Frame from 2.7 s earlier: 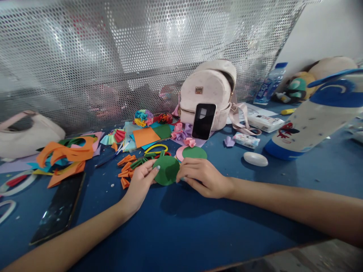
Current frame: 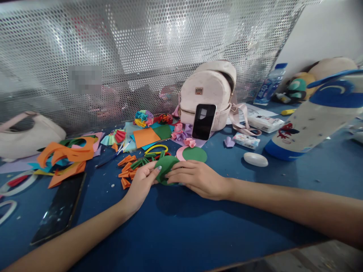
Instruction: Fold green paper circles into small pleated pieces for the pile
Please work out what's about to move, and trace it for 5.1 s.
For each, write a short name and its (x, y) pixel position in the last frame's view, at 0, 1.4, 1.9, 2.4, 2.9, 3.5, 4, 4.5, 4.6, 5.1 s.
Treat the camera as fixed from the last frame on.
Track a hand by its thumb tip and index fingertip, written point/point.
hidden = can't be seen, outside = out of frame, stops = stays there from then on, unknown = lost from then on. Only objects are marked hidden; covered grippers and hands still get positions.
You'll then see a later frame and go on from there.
green paper circle: (167, 168) (167, 172) (166, 174) (162, 167) (171, 175) (174, 173) (173, 173) (173, 173) (173, 174) (181, 180)
left hand: (166, 167)/(170, 162) (164, 165)/(167, 162) (161, 170)/(165, 168) (156, 161)/(158, 157) (171, 173)/(176, 171) (175, 178)/(179, 174) (175, 176)/(180, 176) (175, 176)/(180, 178) (174, 176)/(180, 178) (170, 181)/(181, 179)
right hand: (180, 182)/(167, 184) (187, 177)/(181, 185) (185, 177)/(182, 186) (179, 173)/(177, 172) (178, 177)/(180, 176) (179, 172)/(179, 166) (178, 170)/(178, 169) (178, 171)/(178, 170) (178, 171)/(178, 171) (175, 184)/(183, 183)

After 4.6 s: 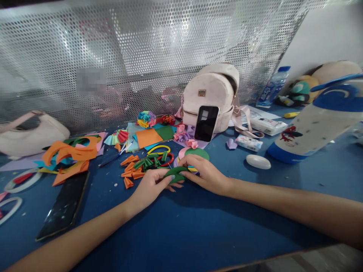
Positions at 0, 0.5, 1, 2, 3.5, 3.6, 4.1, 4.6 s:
green paper circle: (176, 174) (184, 180) (183, 184) (177, 167) (167, 165) (167, 166) (174, 173) (178, 176)
left hand: (178, 176)/(184, 178) (174, 181)/(185, 179) (175, 185)/(184, 185) (170, 171)/(169, 178) (169, 168)/(166, 169) (169, 168)/(166, 167) (176, 176)/(177, 179) (174, 179)/(183, 184)
right hand: (181, 171)/(181, 171) (178, 184)/(186, 183) (181, 186)/(188, 189) (183, 165)/(193, 179) (184, 174)/(184, 173) (184, 176)/(183, 171) (181, 177)/(182, 179) (182, 174)/(184, 176)

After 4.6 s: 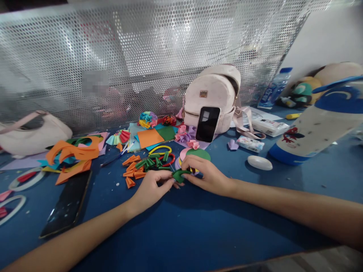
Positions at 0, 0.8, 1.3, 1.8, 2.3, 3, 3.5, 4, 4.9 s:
green paper circle: (180, 176) (181, 178) (181, 178) (182, 180) (179, 173) (180, 174) (190, 200) (186, 195) (176, 179)
left hand: (176, 179)/(185, 184) (177, 179)/(181, 189) (176, 177)/(180, 192) (177, 179)/(174, 194) (173, 174)/(171, 190) (178, 181)/(177, 186) (177, 180)/(178, 177) (185, 202)/(190, 193) (174, 178)/(165, 179)
right hand: (184, 174)/(186, 176) (183, 176)/(182, 174) (181, 172)/(195, 176) (183, 182)/(191, 188) (182, 177)/(184, 184) (183, 173)/(185, 178) (183, 170)/(182, 172) (185, 170)/(185, 177) (187, 181)/(178, 178)

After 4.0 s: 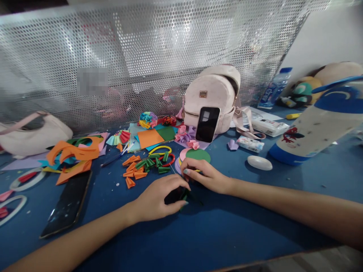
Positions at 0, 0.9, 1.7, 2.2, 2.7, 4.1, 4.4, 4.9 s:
green paper circle: (186, 195) (176, 179) (174, 177) (176, 174) (174, 182) (171, 170) (173, 173) (177, 175)
left hand: (185, 202)/(190, 193) (174, 179)/(164, 179) (179, 180)/(182, 169) (176, 177)/(181, 168) (177, 180)/(179, 173) (169, 168)/(174, 162) (173, 171)/(179, 168) (180, 177)/(188, 178)
right hand: (184, 170)/(185, 177) (187, 181)/(178, 178) (181, 177)/(179, 173) (185, 173)/(185, 179) (189, 172)/(183, 181) (180, 179)/(180, 180) (180, 180)/(182, 177) (181, 179)/(181, 166)

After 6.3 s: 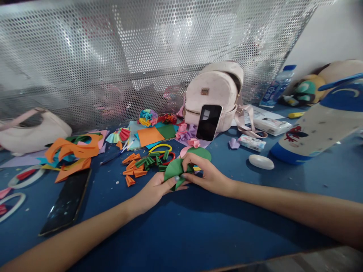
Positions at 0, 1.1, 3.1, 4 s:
green paper circle: (176, 174) (180, 169) (168, 184) (168, 180)
right hand: (183, 172)/(187, 173) (184, 165)/(192, 177) (182, 188)/(174, 184) (185, 181)/(178, 182)

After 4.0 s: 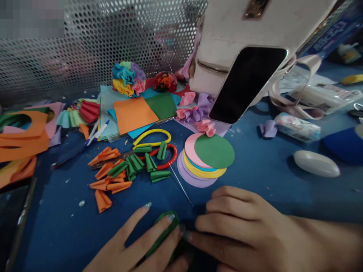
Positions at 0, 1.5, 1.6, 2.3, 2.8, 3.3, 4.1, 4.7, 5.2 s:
green paper circle: (168, 240) (171, 249) (171, 249) (169, 252) (170, 253) (172, 254) (174, 260) (170, 263) (157, 270)
right hand: (215, 266)/(191, 239) outside/(208, 271) outside/(208, 270) outside/(201, 270) outside outside outside outside/(191, 255) outside/(178, 253)

